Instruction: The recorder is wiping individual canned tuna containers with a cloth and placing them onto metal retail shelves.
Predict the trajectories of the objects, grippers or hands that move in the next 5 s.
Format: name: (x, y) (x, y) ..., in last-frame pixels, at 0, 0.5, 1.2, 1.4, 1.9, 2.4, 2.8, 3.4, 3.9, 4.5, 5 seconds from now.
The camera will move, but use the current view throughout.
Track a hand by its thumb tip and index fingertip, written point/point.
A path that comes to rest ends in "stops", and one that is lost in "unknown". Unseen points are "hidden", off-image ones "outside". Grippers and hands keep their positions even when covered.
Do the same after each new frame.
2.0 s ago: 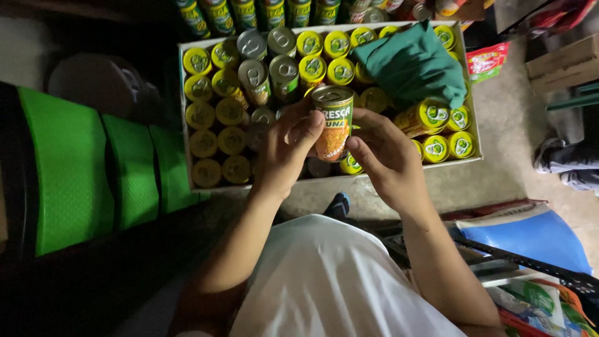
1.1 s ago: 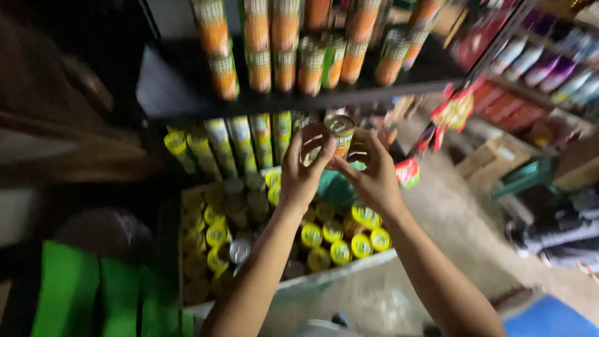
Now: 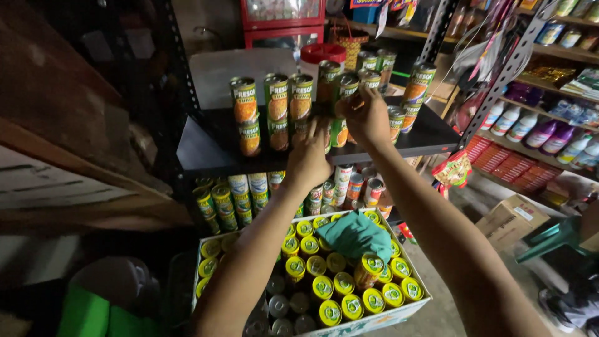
Fresca tuna can, green and purple label: hidden hidden hidden (261, 331) (255, 332) (250, 332) (263, 309) hidden hidden (296, 316) (299, 313)
green cloth: (356, 236) (356, 236) (356, 236) (356, 236) (345, 250) (340, 221) (301, 267) (271, 284) (270, 291) (282, 282) (286, 278)
left hand: (325, 160)/(326, 118) (324, 161)/(326, 118) (325, 162)/(324, 117) (326, 171)/(329, 133) (255, 329)/(253, 311) outside/(250, 304) (244, 307)/(269, 289) (290, 308)/(297, 294) (281, 297)/(276, 284) (291, 306)/(292, 293) (286, 301)/(293, 285)
right hand: (344, 106)/(353, 83) (345, 94)/(346, 72) (349, 87)/(350, 75) (366, 127)/(369, 124) (369, 248)/(358, 239) (326, 262)/(315, 252) (324, 255)/(315, 250) (289, 303)/(290, 275) (282, 318)/(287, 286) (301, 290)/(298, 267) (302, 282)/(302, 261)

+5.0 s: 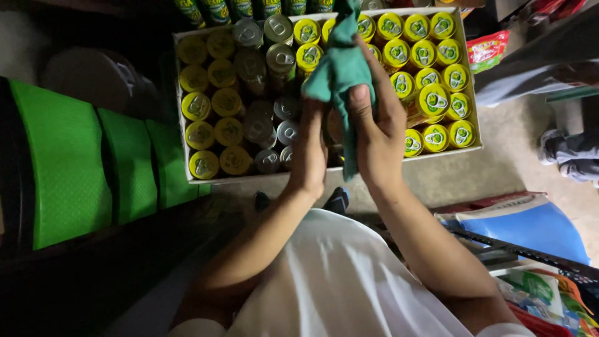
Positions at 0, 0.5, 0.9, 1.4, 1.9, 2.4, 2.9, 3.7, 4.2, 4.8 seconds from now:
Fresca tuna can, green and purple label: (334, 126) (326, 124) (330, 123) (310, 79) (323, 95) (315, 100) (339, 140) (326, 138) stops
green cloth: (343, 80) (351, 86) (357, 82) (356, 132) (361, 132) (375, 158) (368, 133) (342, 146) (380, 85) (397, 65)
left hand: (312, 102)/(322, 80) (315, 109)/(324, 95) (321, 106)/(333, 93) (296, 82)/(313, 71) (322, 105)/(329, 95) (293, 93)/(325, 86) (342, 153)/(346, 109) (319, 150)/(336, 108) (324, 145)/(320, 119) (315, 134)/(316, 107)
right hand: (355, 88)/(361, 52) (353, 118)/(367, 88) (357, 103)/(358, 78) (359, 141)/(364, 122) (359, 141)/(369, 119) (379, 155)/(381, 138) (372, 151)/(376, 130) (338, 170)/(342, 152) (389, 121)/(398, 82) (338, 165)/(338, 129)

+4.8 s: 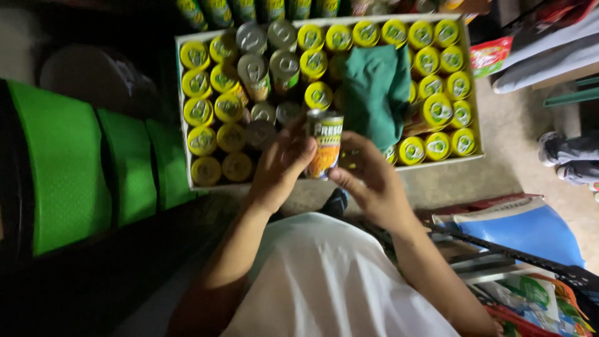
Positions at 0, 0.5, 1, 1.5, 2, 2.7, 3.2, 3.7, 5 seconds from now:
Fresca tuna can, green and purple label: (324, 144) (394, 112) outside outside outside outside outside hidden hidden
Fresca tuna can, green and purple label: hidden hidden (288, 93) (288, 93) (288, 93) (288, 93) (285, 104) (282, 114) hidden
green cloth: (377, 92) (377, 92) (377, 92) (377, 92) (377, 92) (377, 92) (377, 92) (417, 56) (287, 143)
left hand: (310, 143)/(313, 115) (395, 122)/(405, 73) outside (462, 121)/(488, 85) (429, 109)/(451, 87) (433, 116)/(461, 79) (304, 136)/(303, 84) (299, 133)/(263, 87) (274, 123)/(297, 102)
right hand: (333, 175)/(335, 137) (390, 160)/(425, 104) outside outside outside outside (372, 116)/(391, 68) (377, 108)/(405, 48) (289, 177)/(299, 118)

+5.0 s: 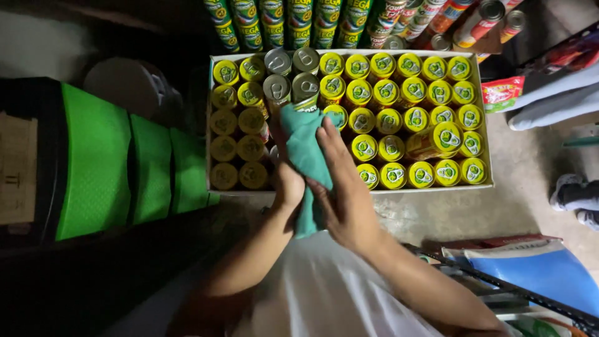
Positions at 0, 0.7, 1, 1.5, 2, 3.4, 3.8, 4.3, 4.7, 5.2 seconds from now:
Fresca tuna can, green and purple label: hidden hidden hidden (322, 124) (330, 129) (329, 159) (338, 158) (335, 142) (332, 140) (368, 148)
green cloth: (307, 154) (358, 127) (364, 131) (372, 160) (356, 169) (349, 149) (364, 158) (418, 92) (406, 86) (406, 86)
left hand: (293, 140)/(313, 124) (329, 119)/(350, 103) (331, 136)/(353, 126) (298, 116)/(323, 108) (318, 131)/(341, 120) (334, 162)/(336, 135) (330, 167)/(338, 139) (344, 159)/(320, 121) (324, 139)/(326, 122) (363, 161)/(357, 125)
right hand: (309, 181)/(322, 130) (358, 148)/(371, 112) (373, 143)/(384, 113) (372, 164)/(380, 152) (344, 178)/(356, 161) (352, 172)/(350, 156) (360, 162)/(363, 146) (422, 101)/(435, 74) (383, 158)/(378, 148) (355, 179)/(377, 141)

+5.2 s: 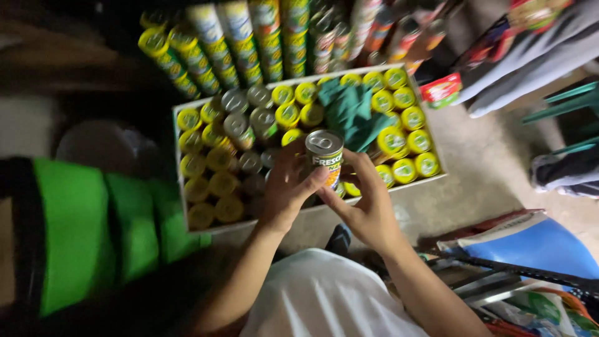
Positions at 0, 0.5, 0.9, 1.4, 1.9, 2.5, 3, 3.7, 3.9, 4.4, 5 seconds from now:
Fresca tuna can, green and purple label: (325, 160) outside outside outside outside outside outside hidden hidden hidden hidden
red Mega can with yellow lid: (387, 144) (387, 144) (387, 144) (387, 144) (387, 144) (387, 144) (387, 144) (388, 132) (390, 126) (382, 140) (413, 121)
left hand: (322, 173)/(313, 140) (407, 133)/(399, 86) (397, 163)/(416, 108) (374, 140)/(385, 111) (382, 140)/(392, 113) (389, 143)/(397, 117) (416, 148)/(420, 99) (312, 176)/(300, 132) (287, 170)/(259, 122) (253, 181)/(240, 151) (260, 175)/(242, 146)
right hand: (319, 192)/(333, 152) outside outside outside outside outside outside (362, 150)/(388, 96) (364, 143)/(390, 98) (346, 155)/(374, 107) (374, 137)/(393, 110)

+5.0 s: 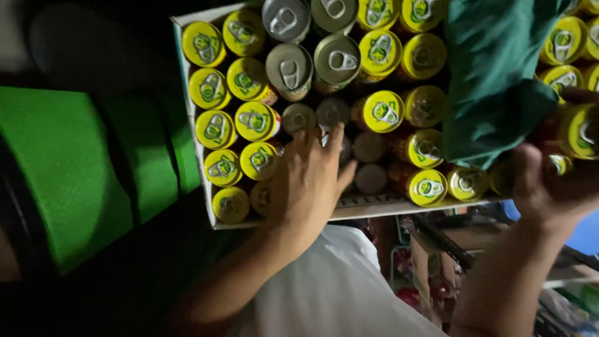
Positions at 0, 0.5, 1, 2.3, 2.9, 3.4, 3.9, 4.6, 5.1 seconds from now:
Fresca tuna can with silver lid: hidden (344, 153) (352, 161) (371, 162) (376, 167) (379, 167) (384, 166) (380, 154) (384, 161)
red Mega can with yellow lid: (571, 131) (556, 146) (595, 143) (575, 133) (587, 125) (591, 126) (597, 127) outside outside
green cloth: (496, 80) (496, 80) (496, 80) (496, 80) (496, 80) (496, 80) (496, 80) (484, 82) (483, 58)
left hand: (352, 165)/(338, 120) (354, 162)/(339, 117) (363, 166)/(356, 111) (380, 153)/(383, 130) (388, 161)/(393, 139) (394, 159)/(395, 138) (401, 157)/(403, 136) (400, 155)/(401, 130) (401, 153)/(401, 127)
right hand: (521, 150)/(569, 120) (509, 162)/outside (564, 153)/outside (585, 137)/outside (593, 134)/outside (596, 132)/outside (592, 131)/outside (509, 123)/(566, 87) (470, 121)/(498, 77)

